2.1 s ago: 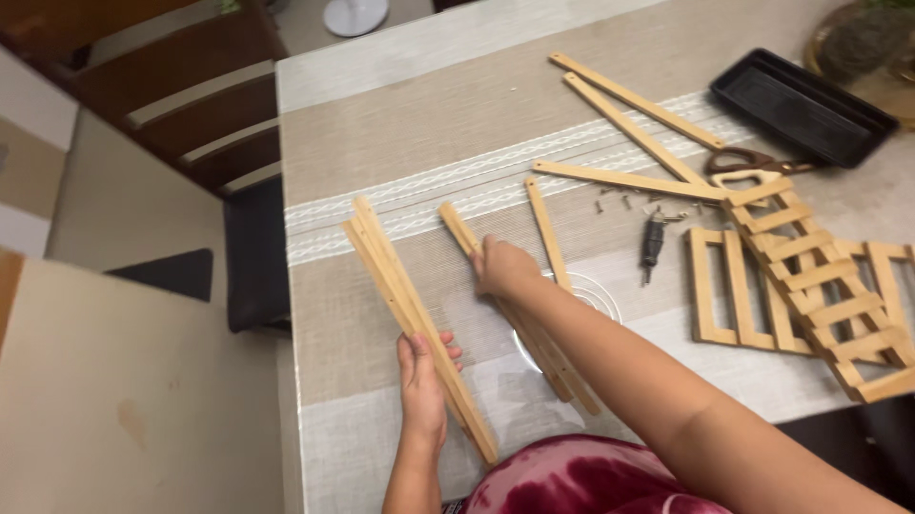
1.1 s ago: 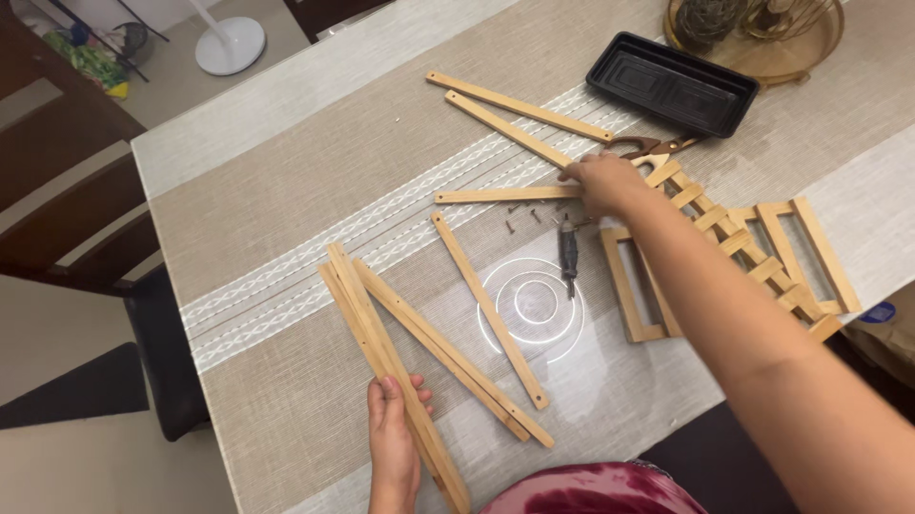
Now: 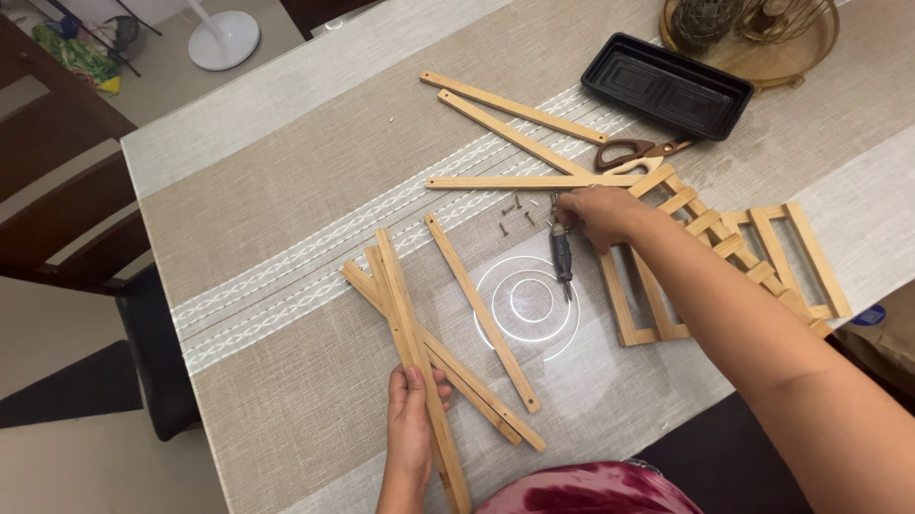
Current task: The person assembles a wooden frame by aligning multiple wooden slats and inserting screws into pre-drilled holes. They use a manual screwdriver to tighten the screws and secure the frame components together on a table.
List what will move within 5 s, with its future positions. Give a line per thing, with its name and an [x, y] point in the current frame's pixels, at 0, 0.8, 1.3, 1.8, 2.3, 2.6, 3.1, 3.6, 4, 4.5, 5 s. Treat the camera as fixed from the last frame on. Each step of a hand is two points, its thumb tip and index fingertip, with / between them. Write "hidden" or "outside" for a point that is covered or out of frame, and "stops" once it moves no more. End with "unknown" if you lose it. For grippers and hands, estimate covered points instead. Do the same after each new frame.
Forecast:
pair of long wooden slats: [417, 368] [415, 372] [404, 378] [367, 393] [333, 413] [340, 408] [357, 400] [339, 408] [339, 410] [340, 419] [365, 413]
pair of long wooden slats: [445, 358] [445, 358] [445, 358] [438, 365] [392, 414] stops
small metal screw: hidden hidden hidden hidden hidden hidden [270, 289] [253, 320] [249, 332] hidden hidden
left hand: [411, 368]/[428, 364] [408, 372]/[426, 367] [428, 379]/[417, 372] [385, 381]/[376, 383] [305, 414]/[345, 394] [321, 410]/[353, 397] [345, 398]/[364, 389] [354, 396]/[329, 403] [356, 396]/[327, 390] [328, 410]/[351, 409] [354, 402]/[371, 396]
right hand: [602, 252]/[569, 223] [603, 224]/[588, 205] [606, 244]/[586, 215] [408, 345]/[411, 332] [390, 328]/[365, 305] [295, 282]/[297, 265] [279, 280]/[289, 269] [264, 317]/[273, 307] [266, 345]/[265, 333] [264, 352]/[247, 356] [281, 349]/[279, 282]

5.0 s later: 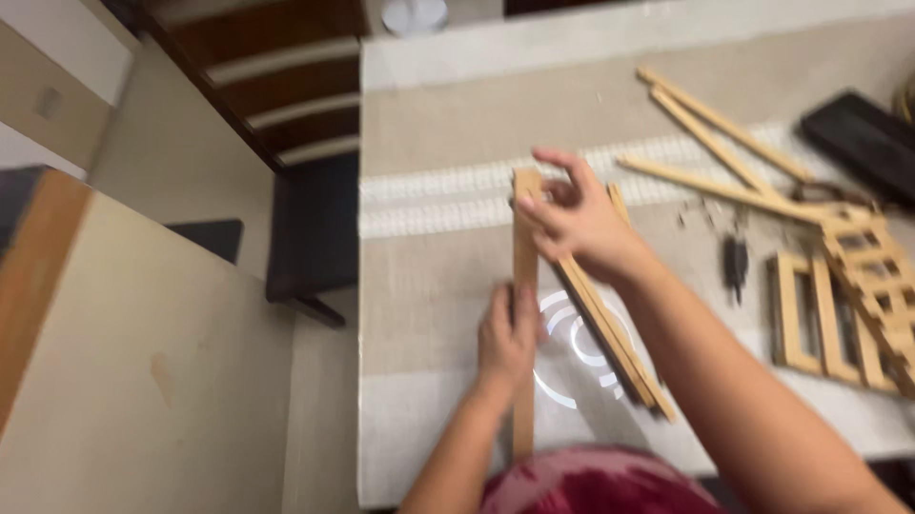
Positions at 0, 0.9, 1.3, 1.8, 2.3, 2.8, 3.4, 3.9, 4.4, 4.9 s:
pair of long wooden slats: [525, 307] [466, 291] [455, 312] [493, 308] [497, 311] [499, 313] stops
small metal screw: hidden hidden [425, 204] [485, 195] [490, 197] [492, 197] [495, 198] [497, 199] [510, 197] [507, 199]
small metal nut: [512, 277] [512, 277] [504, 248] [490, 192] [493, 197] [494, 197] [495, 200] [501, 199] [513, 197] [510, 199]
left hand: [526, 290]/[529, 298] [448, 191]/[428, 174] [417, 222]/[407, 208] [469, 219]/[463, 193] [476, 222]/[467, 193] [479, 221]/[471, 193] [481, 222]/[474, 194] [483, 219]/[475, 193] [494, 219]/[485, 194] [491, 220]/[479, 192]
right hand: [523, 205]/[533, 156] [458, 186]/[452, 163] [509, 286]/[500, 267] [498, 197]/[504, 181] [500, 202]/[501, 191] [501, 200]/[500, 196] [501, 199]/[503, 203] [501, 197]/[504, 216] [513, 189]/[515, 210] [524, 199]/[519, 204]

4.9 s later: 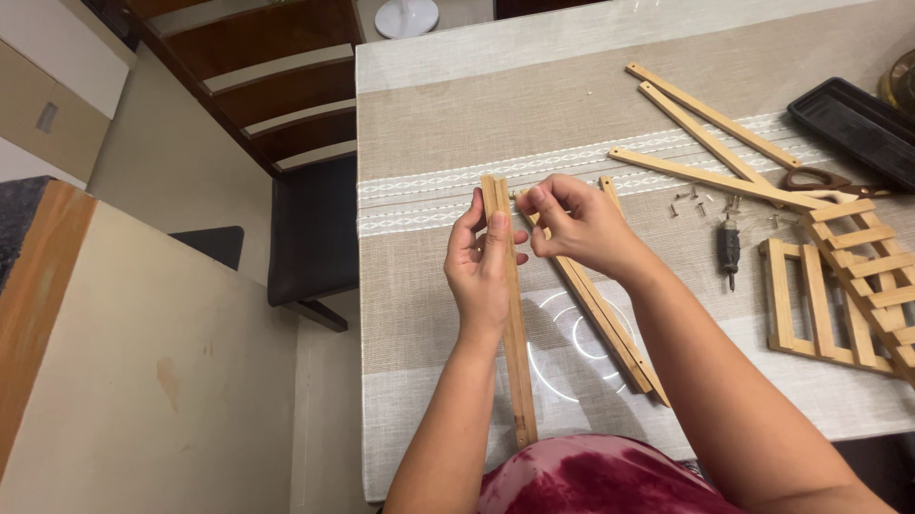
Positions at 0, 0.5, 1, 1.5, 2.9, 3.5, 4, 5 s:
left hand: [499, 218]/[486, 191] [498, 219]/[488, 192] [497, 219]/[486, 193] [500, 221]/[491, 194] [496, 220]/[491, 195] [493, 221]/[493, 196] [498, 222]/[493, 196] [474, 212]/[470, 191]
right hand: [530, 197]/[525, 203] [520, 210]/[519, 191] [516, 209]/[522, 201] [520, 212]/[527, 197] [517, 212]/[527, 194] [512, 211]/[526, 213] [509, 208]/[510, 217] [490, 198]/[507, 216]

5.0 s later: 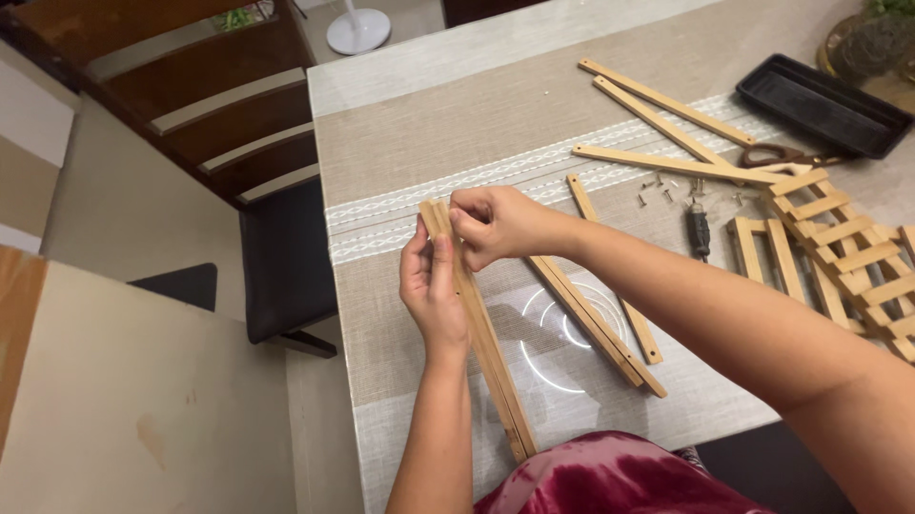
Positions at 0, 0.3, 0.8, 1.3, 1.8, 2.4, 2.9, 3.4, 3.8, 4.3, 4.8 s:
pair of long wooden slats: [480, 328] [480, 335] [475, 345] [476, 345] [482, 329] [478, 321] [497, 317] [491, 312] [491, 312] [491, 312] [477, 309]
pair of long wooden slats: [570, 297] [570, 297] [570, 297] [570, 297] [575, 299] [589, 291] [606, 292] [588, 303] stops
single wooden slat with end holes: [681, 166] [681, 166] [681, 166] [681, 166] [681, 166] [681, 166] [681, 166] [679, 180] [700, 169] [525, 244] [513, 247]
small metal screw: hidden hidden [445, 241] [450, 241] [452, 230] [455, 219] [474, 213] [468, 217] [468, 217] [468, 217] [453, 217]
left hand: [438, 238]/[432, 217] [446, 248]/[433, 231] [463, 302]/[437, 286] [487, 341]/[445, 316] [505, 355]/[478, 314] [499, 343]/[472, 303] [511, 335]/[487, 301] [570, 305]/[569, 281] [566, 311]/[570, 291] [559, 337]/[568, 317] [505, 357]/[496, 321]
right hand: [452, 223]/[471, 238] [457, 264]/[469, 254] [480, 393]/[474, 313] [531, 339]/[522, 297] [587, 365]/[579, 311] [598, 351]/[588, 305] [613, 348]/[608, 300] [694, 201]/[684, 170] [709, 181]/[698, 161] [537, 252]/[512, 241] [529, 281]/[511, 236]

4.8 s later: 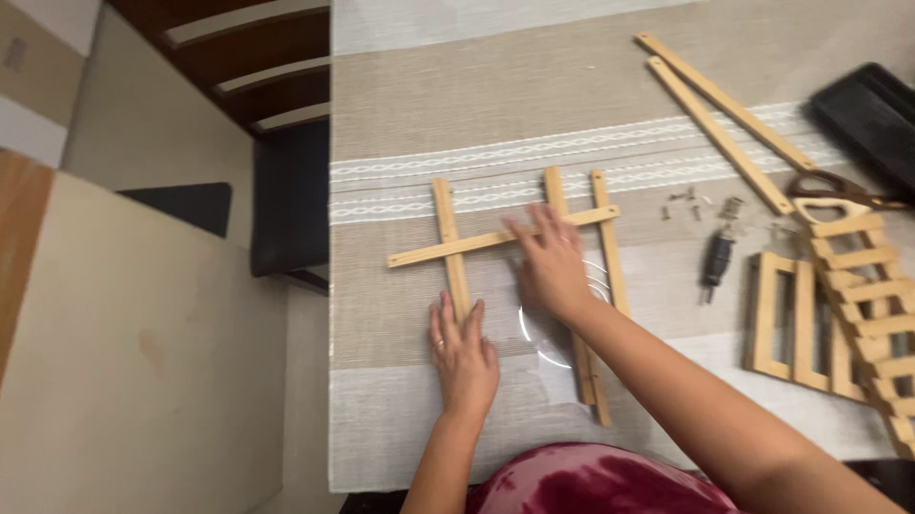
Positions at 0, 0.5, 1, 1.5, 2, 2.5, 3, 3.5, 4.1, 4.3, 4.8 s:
pair of long wooden slats: [459, 293] [460, 315] [436, 334] [430, 321] stops
pair of long wooden slats: [575, 297] [604, 303] [622, 311] [624, 309] [624, 309] [622, 310] [632, 306] [635, 307] [635, 309] [634, 307] [641, 313]
single wooden slat with end holes: [505, 236] [513, 259] [513, 259] [513, 259] [513, 259] [515, 259] [524, 257] stops
small metal screw: [450, 190] [451, 201] [431, 218] stops
left hand: [483, 341]/[480, 304] [478, 344]/[468, 297] [454, 361]/[444, 318] [457, 341]/[447, 305] [469, 330]/[468, 308] [483, 270]/[487, 272] [490, 267]/[501, 270] [490, 266]/[499, 271] [500, 270]/[507, 280] [518, 285]/[519, 289] [498, 250]/[504, 260]
right hand: [522, 267]/[510, 218] [577, 315]/[584, 250] [598, 310]/[600, 256] outside [630, 292]/[613, 282] [601, 318]/[600, 269] [616, 314]/[612, 268] [618, 311]/[614, 267] [615, 312]/[613, 269] [615, 310]/[613, 266] [632, 312]/[632, 263]

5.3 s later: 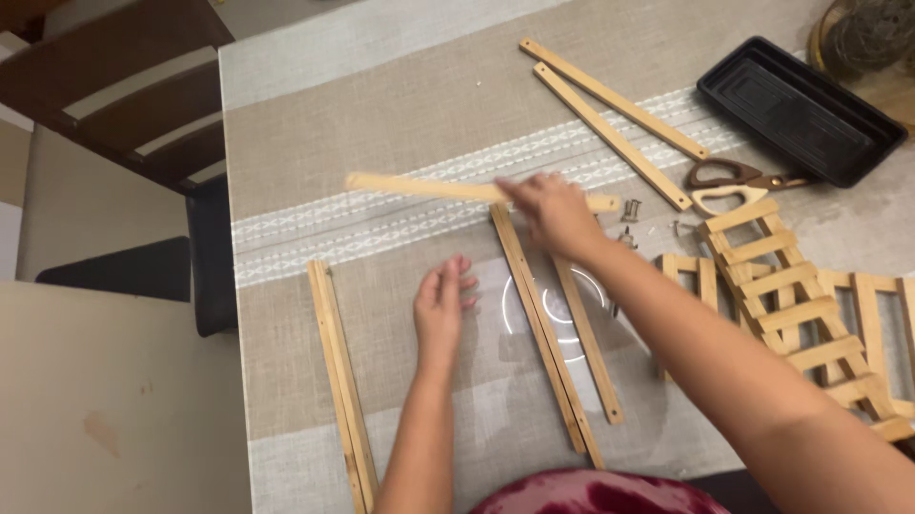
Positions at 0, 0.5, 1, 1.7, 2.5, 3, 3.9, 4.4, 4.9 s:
single wooden slat with end holes: [483, 193] [495, 146] stops
slatted wooden shelf panel: [799, 317] [799, 317] [799, 317] [771, 285] [490, 300] [464, 307] [457, 299] [466, 301] [561, 289]
left hand: [450, 266]/[461, 261] [472, 300]/[466, 286] [469, 302]/[462, 284] [471, 297]/[465, 278] [481, 346]/[475, 325] [467, 357]/[453, 341] [484, 397]/[441, 356] [429, 382]/[418, 357] [363, 385]/[335, 364]
right hand: [524, 214]/[498, 181] [519, 187]/[499, 136] [669, 233]/[669, 188] [697, 294]/[734, 225] [504, 286]/[492, 250] [513, 322]/[496, 284] [476, 358]/[473, 279] [476, 307]/[467, 288] [581, 300]/[548, 268]

